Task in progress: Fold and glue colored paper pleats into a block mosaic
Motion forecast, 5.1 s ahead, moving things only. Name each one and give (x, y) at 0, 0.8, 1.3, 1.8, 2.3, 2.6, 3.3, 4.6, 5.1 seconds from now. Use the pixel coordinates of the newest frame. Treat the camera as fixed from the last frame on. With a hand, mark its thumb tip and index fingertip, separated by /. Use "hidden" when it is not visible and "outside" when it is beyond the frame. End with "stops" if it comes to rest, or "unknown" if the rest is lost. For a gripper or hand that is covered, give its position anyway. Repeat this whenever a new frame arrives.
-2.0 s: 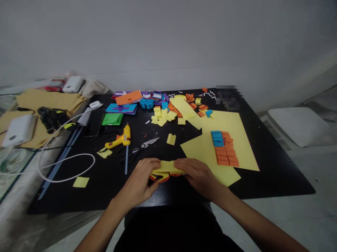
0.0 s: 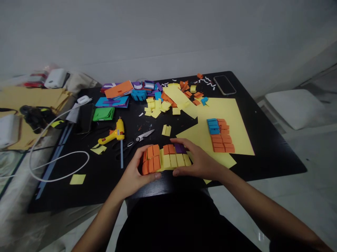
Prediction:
yellow folded paper panel with orange, yellow and purple pleats: (166, 158) (168, 154) (168, 155) (167, 154) (167, 157) (166, 164) (163, 174) (161, 177) (161, 176)
left hand: (161, 173)/(153, 147) (154, 151)/(154, 143) (156, 157)/(154, 144) (146, 148)/(146, 137) (156, 172)/(146, 142) (154, 176)/(155, 158) (151, 184)/(154, 174) (113, 145)/(111, 132) (113, 139)/(114, 129)
right hand: (172, 172)/(170, 141) (174, 144)/(170, 137) (176, 148)/(172, 134) (181, 141)/(181, 127) (181, 164)/(178, 134) (184, 175)/(173, 153) (181, 174)/(169, 167) (173, 174)/(169, 174) (173, 174)/(169, 175)

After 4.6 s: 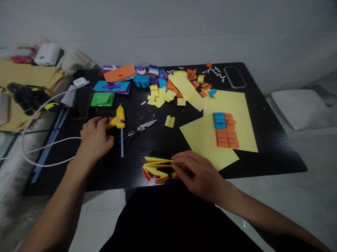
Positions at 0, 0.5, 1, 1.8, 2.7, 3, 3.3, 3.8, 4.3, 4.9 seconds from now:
yellow folded paper panel with orange, yellow and purple pleats: (163, 168) (163, 167) (162, 163) (164, 165) (164, 163) (164, 165) (164, 167) (166, 166) (163, 163) (165, 148)
yellow hot glue gun: (118, 120) (119, 116) (107, 144) (142, 167) (127, 169) (136, 169) (146, 168) (144, 169) (102, 141) (114, 126)
left hand: (113, 132)/(110, 119) (112, 126)/(114, 116) (111, 148)/(110, 145) (134, 165)/(139, 166) (117, 169)/(122, 169) (124, 167)/(134, 165) (135, 164)/(141, 164) (134, 164)/(143, 163) (106, 147)/(111, 134) (108, 136)/(112, 123)
right hand: (176, 166)/(172, 166) (176, 165)/(172, 167) (175, 159)/(171, 160) (175, 160)/(171, 160) (175, 160)/(171, 161) (175, 161)/(171, 161) (175, 162)/(171, 158) (175, 162)/(171, 141) (173, 159)/(169, 146) (177, 136)/(170, 131)

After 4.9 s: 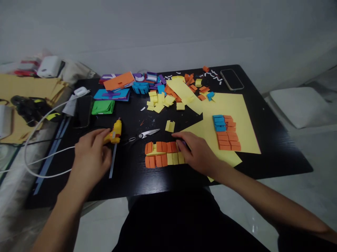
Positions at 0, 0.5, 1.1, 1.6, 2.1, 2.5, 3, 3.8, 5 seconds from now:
yellow folded paper panel with orange, yellow and purple pleats: (166, 154) (168, 156) (168, 156) (168, 156) (168, 156) (168, 156) (175, 191) (165, 162) (169, 163)
left hand: (109, 145)/(113, 131) (175, 166)/(170, 146) (171, 169)/(170, 146) (169, 172)/(169, 146) (170, 180)/(171, 153) (170, 181)/(170, 154) (158, 196)/(168, 187) (162, 154)/(161, 140) (173, 173)/(162, 148)
right hand: (177, 141)/(171, 137) (176, 160)/(165, 149) (162, 174)/(166, 145) (164, 172)/(166, 145) (164, 186)/(166, 153) (164, 187)/(166, 154) (183, 190)/(173, 181) (165, 155)/(163, 140) (164, 156)/(162, 138)

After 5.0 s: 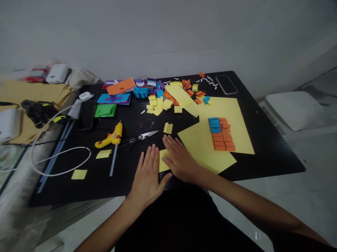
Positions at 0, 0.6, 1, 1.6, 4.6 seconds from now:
yellow hot glue gun: (114, 137) (114, 137) (114, 137) (114, 137) (129, 170)
left hand: (171, 172)/(160, 148) (147, 177)/(155, 168) (150, 180)/(158, 174) (156, 184)/(165, 177) (127, 176)/(121, 181)
right hand: (162, 156)/(160, 139) (235, 125)/(237, 128) (240, 120)/(237, 133) (239, 123)/(233, 124) (154, 167)/(155, 170)

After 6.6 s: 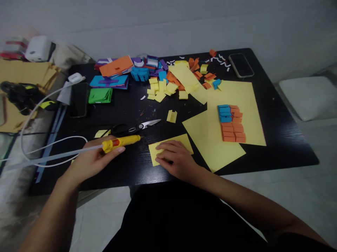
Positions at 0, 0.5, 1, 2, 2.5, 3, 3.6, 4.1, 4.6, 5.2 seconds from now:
orange and blue pleated paper panel: (231, 123) (231, 123) (232, 122) (189, 133) (168, 142) (169, 146) (170, 150) (170, 150) (170, 157) (168, 162)
yellow hot glue gun: (120, 143) (111, 117) stops
left hand: (123, 148)/(118, 148) (103, 121)/(106, 114) (99, 123)/(104, 114) (177, 162)/(175, 105) (159, 162)/(156, 125) (153, 162)/(153, 134) (157, 164)/(158, 142) (161, 165)/(159, 143) (159, 162)/(150, 141) (171, 163)/(172, 151)
right hand: (157, 157)/(158, 161) (198, 133)/(196, 127) (221, 129)/(241, 113) (201, 143)/(182, 107) (185, 155)/(174, 127) (189, 156)/(177, 133) (189, 156)/(177, 138) (182, 157)/(177, 140) (178, 164)/(180, 153) (178, 180)/(170, 130)

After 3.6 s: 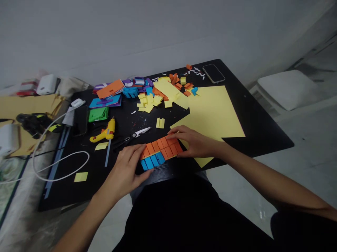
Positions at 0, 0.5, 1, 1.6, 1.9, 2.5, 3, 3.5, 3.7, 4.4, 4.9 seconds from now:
yellow folded paper panel with orange, yellow and purple pleats: (164, 160) (162, 155) (159, 150) (156, 153) (151, 149) (151, 148) (156, 167) (154, 162) (153, 162) (150, 162) (150, 156)
orange and blue pleated paper panel: (161, 152) (161, 152) (161, 159) (153, 159) (150, 158) (150, 154) (145, 167) (145, 164) (144, 166) (137, 160) (138, 161)
left hand: (150, 166)/(148, 146) (155, 168)/(150, 147) (152, 164)/(142, 146) (156, 160)/(154, 149) (158, 159)/(147, 142) (143, 148)/(148, 147) (133, 131)/(139, 138) (133, 142)/(137, 129) (142, 146)/(140, 131) (145, 155)/(139, 140) (150, 162)/(130, 136)
right hand: (178, 155)/(165, 141) (171, 157)/(166, 143) (169, 164)/(170, 154) (161, 171)/(153, 133) (163, 144)/(150, 140) (164, 146)/(148, 143) (145, 156)/(150, 146) (143, 152)/(148, 144) (142, 157)/(148, 145) (141, 175)/(151, 147) (145, 182)/(147, 145)

